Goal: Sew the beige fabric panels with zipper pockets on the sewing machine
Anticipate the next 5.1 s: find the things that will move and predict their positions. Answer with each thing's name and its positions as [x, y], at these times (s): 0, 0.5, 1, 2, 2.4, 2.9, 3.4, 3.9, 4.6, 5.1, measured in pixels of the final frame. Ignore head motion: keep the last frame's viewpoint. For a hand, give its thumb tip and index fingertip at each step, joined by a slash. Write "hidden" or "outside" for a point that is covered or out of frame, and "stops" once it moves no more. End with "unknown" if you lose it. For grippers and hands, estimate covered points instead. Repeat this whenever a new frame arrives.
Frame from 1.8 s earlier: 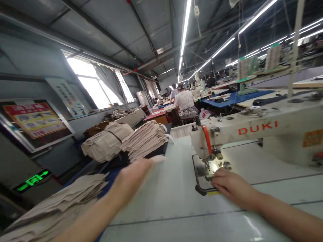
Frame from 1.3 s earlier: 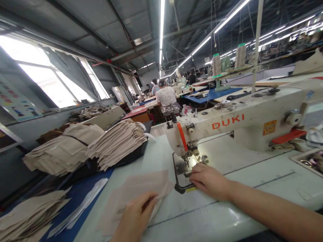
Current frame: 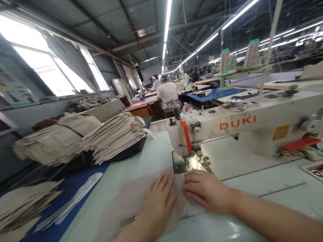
white label strip: hidden hidden hidden [75, 204] [57, 210] [152, 189] [175, 185] [177, 182] [178, 180] [171, 179]
left hand: [174, 195]/[174, 178] [117, 189]/[123, 180] [57, 216]/[65, 216] [56, 217]/[63, 218] [49, 216]/[54, 218] [141, 196]/[145, 195] [168, 186]/[171, 188] [174, 185]/[178, 187] [174, 181]/[178, 185] [174, 183]/[181, 186]
right hand: [188, 194]/[185, 196] [190, 206]/[186, 210] [189, 208]/[180, 207] [190, 208]/[183, 204] [191, 208]/[184, 204] [187, 204]/[182, 202] [189, 203]/[188, 204] [189, 201]/[185, 201] [190, 206]/[188, 205] [191, 208]/[189, 205]

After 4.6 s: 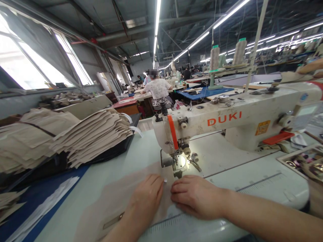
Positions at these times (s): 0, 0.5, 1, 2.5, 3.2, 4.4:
beige fabric panel with zipper pocket: [129, 205] [129, 205] [129, 205] [132, 200] [136, 190] [140, 182]
white label strip: [165, 180] [158, 180] [159, 181] [158, 181] [154, 174] [157, 168]
left hand: [160, 182]/[165, 185] [160, 183]/[168, 186] [164, 181]/[170, 187] [164, 182]/[172, 184] [171, 182]/[177, 174] [174, 175]/[177, 167]
right hand: [177, 207]/[174, 206] [177, 208]/[176, 206] [178, 208]/[178, 206] [178, 189]/[175, 190] [179, 177]/[179, 177] [180, 171]/[182, 173]

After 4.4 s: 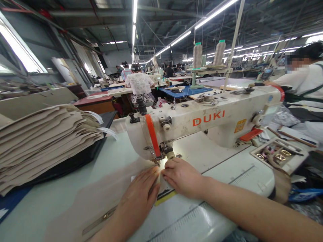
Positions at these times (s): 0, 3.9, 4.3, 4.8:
left hand: [157, 184]/[160, 173] outside [123, 234]/[129, 208] [117, 219]/[127, 201]
right hand: [164, 178]/[165, 180] [163, 194]/[163, 202] [162, 195]/[160, 199] [158, 223]/[151, 222]

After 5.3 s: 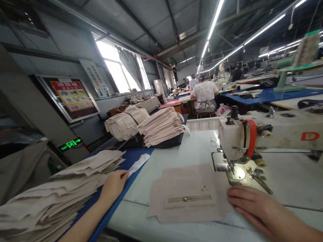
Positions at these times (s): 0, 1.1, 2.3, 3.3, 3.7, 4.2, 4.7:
white label strip: hidden [127, 170] [129, 168] [214, 179] [221, 179] [226, 180] [215, 173]
left hand: [126, 173]/[129, 175] [126, 170]/[127, 174] [127, 167]/[127, 170] [211, 179]/[212, 181] [213, 176]/[218, 183] [214, 179]/[227, 184] [221, 177]/[228, 183]
right hand: [236, 209]/[225, 202] [237, 209]/[225, 203] [237, 208]/[225, 203] [237, 211]/[232, 209] [238, 212]/[234, 211] [236, 206]/[231, 201] [236, 205]/[232, 202]

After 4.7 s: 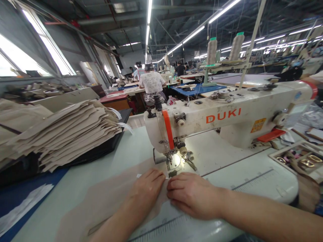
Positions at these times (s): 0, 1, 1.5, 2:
beige fabric panel with zipper pocket: [116, 205] [116, 209] [126, 188] [127, 184]
white label strip: [152, 177] [141, 181] [148, 168] [148, 166]
left hand: [158, 178]/[166, 181] [160, 187]/[166, 178] [165, 175]/[171, 167] [166, 174]/[172, 167]
right hand: [171, 204]/[169, 201] [169, 187]/[169, 183] [172, 173]/[174, 172] [173, 171]/[175, 172]

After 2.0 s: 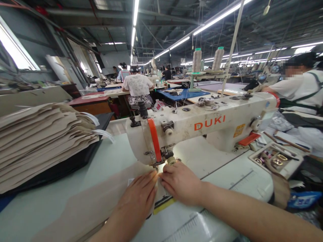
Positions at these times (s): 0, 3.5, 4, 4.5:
right hand: [161, 184]/[163, 184] [166, 198]/[159, 203] [166, 197]/[160, 202] [166, 197]/[161, 200]

